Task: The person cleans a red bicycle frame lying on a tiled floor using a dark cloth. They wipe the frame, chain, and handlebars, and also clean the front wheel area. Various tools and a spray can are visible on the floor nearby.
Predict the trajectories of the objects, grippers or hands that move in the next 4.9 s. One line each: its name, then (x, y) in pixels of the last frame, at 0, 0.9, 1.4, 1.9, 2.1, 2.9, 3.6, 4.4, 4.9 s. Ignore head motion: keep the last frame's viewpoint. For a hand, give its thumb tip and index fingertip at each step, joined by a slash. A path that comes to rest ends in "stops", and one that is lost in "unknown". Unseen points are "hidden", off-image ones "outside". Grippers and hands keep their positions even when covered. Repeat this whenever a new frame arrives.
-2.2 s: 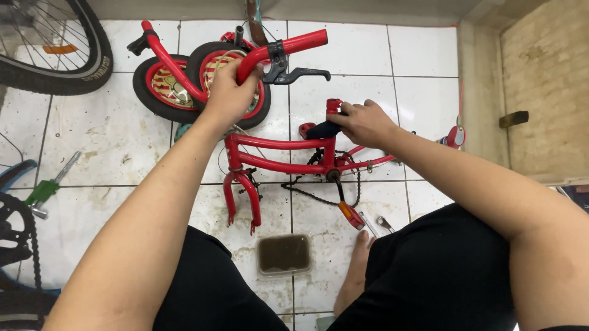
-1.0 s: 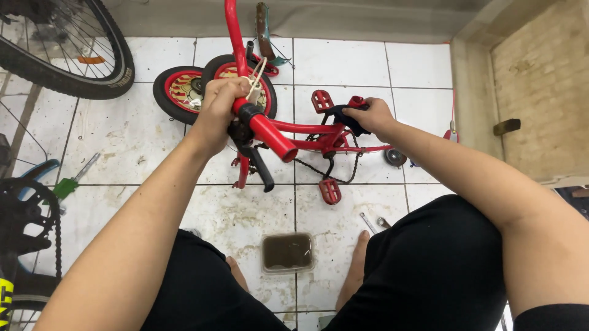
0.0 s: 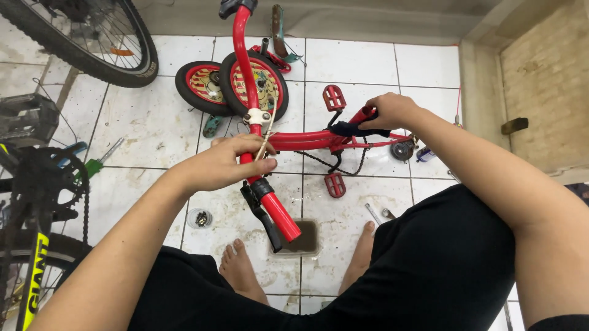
red children's bicycle frame with handlebars: (299, 141) (294, 139) (295, 132) (281, 127) (272, 124) (296, 125) (300, 119) (310, 126) (299, 119)
dark cloth: (353, 129) (348, 132) (353, 129) (300, 116) (266, 100) (274, 108) (272, 117) (278, 114) (275, 117)
left hand: (279, 164)/(262, 172) (196, 139)/(218, 124) (207, 115)/(203, 102) (218, 119)/(212, 96) (220, 115)/(213, 89) (224, 133)/(225, 98) (218, 107)/(225, 93) (219, 110)/(225, 96) (225, 132)/(235, 103)
right hand: (358, 128)/(366, 115) (362, 126)/(365, 110) (367, 124)/(373, 111) (316, 118)/(313, 105) (271, 97)/(265, 91) (264, 101)/(280, 102) (263, 112)/(276, 109) (266, 109)/(277, 106) (264, 115)/(276, 107)

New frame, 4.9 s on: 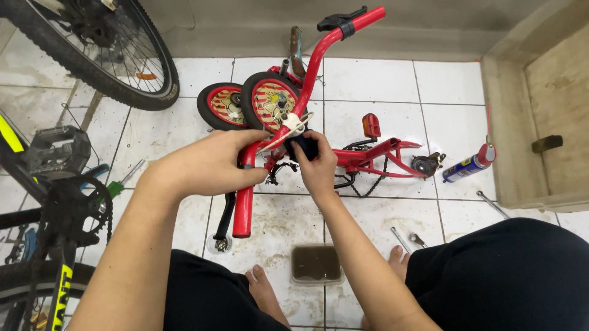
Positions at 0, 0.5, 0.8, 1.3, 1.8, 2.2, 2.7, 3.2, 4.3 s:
red children's bicycle frame with handlebars: (341, 157) (345, 150) (336, 148) (326, 150) (335, 155) (337, 164) (335, 170) (343, 178) (302, 172)
dark cloth: (304, 146) (309, 131) (300, 138) (295, 133) (294, 130) (296, 129) (295, 137) (303, 158) (313, 156)
left hand: (264, 173)/(270, 139) (260, 166)/(266, 138) (263, 163)/(267, 137) (268, 159)/(270, 135) (273, 153)/(271, 135) (276, 150)/(270, 131) (278, 158)/(273, 138) (237, 153)/(254, 131) (213, 125)/(198, 123)
right hand: (293, 144)/(305, 136) (301, 133)/(313, 125) (293, 139)/(305, 132) (292, 143)/(309, 123) (292, 144)/(310, 116) (296, 147)/(311, 120) (285, 161)/(300, 124) (284, 169)/(296, 139) (316, 161)/(308, 150)

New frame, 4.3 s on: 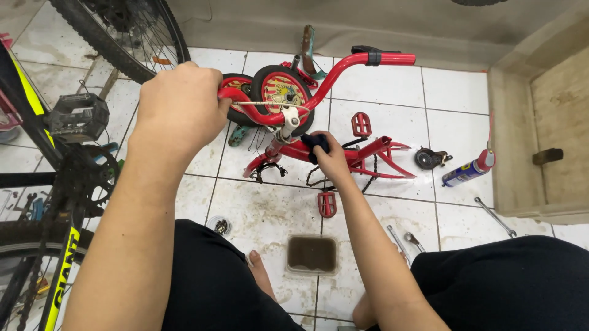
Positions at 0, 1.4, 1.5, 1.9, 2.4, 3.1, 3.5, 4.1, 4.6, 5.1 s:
red children's bicycle frame with handlebars: (304, 152) (310, 158) (307, 154) (305, 144) (300, 145) (306, 149) (307, 150) (308, 156) (309, 150) (330, 161)
dark cloth: (316, 144) (329, 153) (326, 151) (322, 147) (322, 147) (325, 150) (324, 150) (325, 153) (326, 152) (294, 136)
left hand: (223, 99)/(210, 97) (239, 92)/(196, 105) (233, 88)/(191, 105) (221, 109)/(204, 93) (217, 125)/(212, 110) (233, 131)/(211, 126) (244, 138)/(259, 126) (286, 139)/(283, 149) (292, 138)/(283, 142) (286, 127)/(284, 138)
right hand: (318, 149)/(311, 138) (334, 157)/(326, 149) (327, 159)/(325, 149) (310, 155)/(323, 145) (311, 157)/(324, 144) (314, 162)/(327, 154) (315, 161)/(325, 154) (315, 167)/(326, 158) (318, 163)/(324, 146) (287, 144)/(296, 113)

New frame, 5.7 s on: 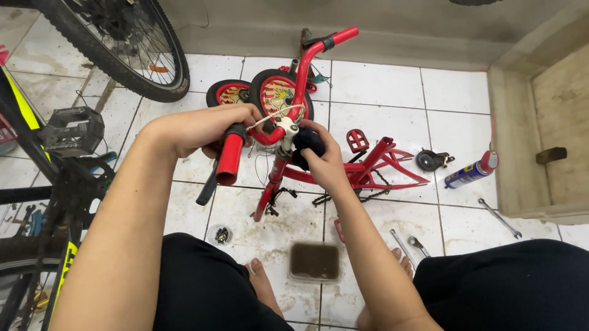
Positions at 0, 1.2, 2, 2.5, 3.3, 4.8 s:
red children's bicycle frame with handlebars: (311, 175) (311, 174) (300, 175) (300, 173) (298, 174) (304, 176)
dark cloth: (307, 145) (304, 147) (304, 149) (297, 145) (279, 133) (287, 130)
left hand: (251, 120)/(255, 129) (252, 138)/(269, 133) (256, 138)/(271, 135) (256, 140)/(268, 140) (258, 142)/(269, 145) (259, 142)/(269, 132)
right hand: (305, 151)/(303, 119) (301, 155)/(305, 123) (307, 147)/(302, 134) (302, 143)/(303, 127) (290, 141)/(279, 123) (304, 144)/(289, 125)

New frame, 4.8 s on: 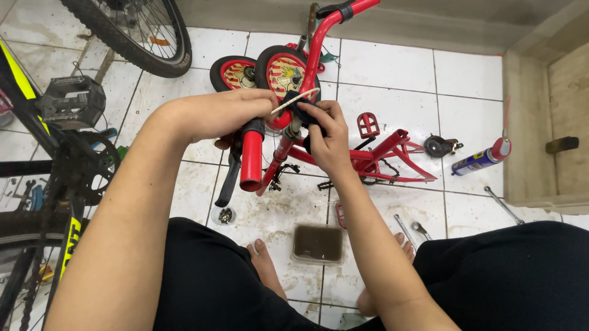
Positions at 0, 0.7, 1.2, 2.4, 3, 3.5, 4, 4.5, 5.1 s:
red children's bicycle frame with handlebars: (318, 156) (344, 154) (347, 155) (332, 159) (320, 159) (329, 159) (339, 158) (317, 153) (320, 151)
dark cloth: (299, 109) (312, 129) (308, 149) (306, 151) (320, 130) (304, 146) (301, 152) (330, 140) (315, 140)
left hand: (272, 118)/(282, 109) (268, 115)/(278, 119) (269, 117)/(282, 120) (266, 117)/(266, 122) (272, 111)/(275, 114) (273, 116)/(281, 111) (271, 110)/(270, 115) (270, 108)/(274, 102) (269, 101)/(257, 108)
right hand: (316, 124)/(301, 103) (307, 132)/(310, 114) (304, 146)/(302, 131) (299, 152)/(295, 122) (329, 127)/(324, 112) (299, 132)/(294, 123) (298, 135)/(295, 121) (342, 133)/(332, 116) (311, 151)/(313, 134)

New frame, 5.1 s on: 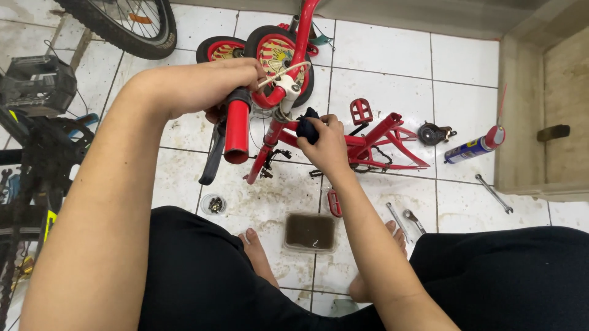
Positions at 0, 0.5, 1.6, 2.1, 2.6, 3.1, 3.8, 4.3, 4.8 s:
red children's bicycle frame with handlebars: (311, 141) (329, 143) (325, 140) (323, 140) (322, 141) (324, 143) stops
dark cloth: (307, 128) (304, 127) (342, 140) (330, 136) (323, 138) (346, 141) (337, 141) (299, 131) (307, 135)
left hand: (256, 86)/(243, 93) (259, 89)/(252, 93) (258, 92)/(254, 102) (252, 85)/(252, 98) (242, 93)/(252, 103) (235, 96)/(238, 103) (238, 98)/(241, 104) (238, 100)/(246, 108) (237, 99)/(237, 104)
right hand: (303, 139)/(305, 121) (303, 145)/(303, 117) (348, 154)/(347, 137) (330, 145)/(329, 127) (324, 152)/(323, 131) (355, 144)/(350, 134) (342, 138)/(339, 133) (298, 142)/(297, 125) (311, 133)/(307, 130)

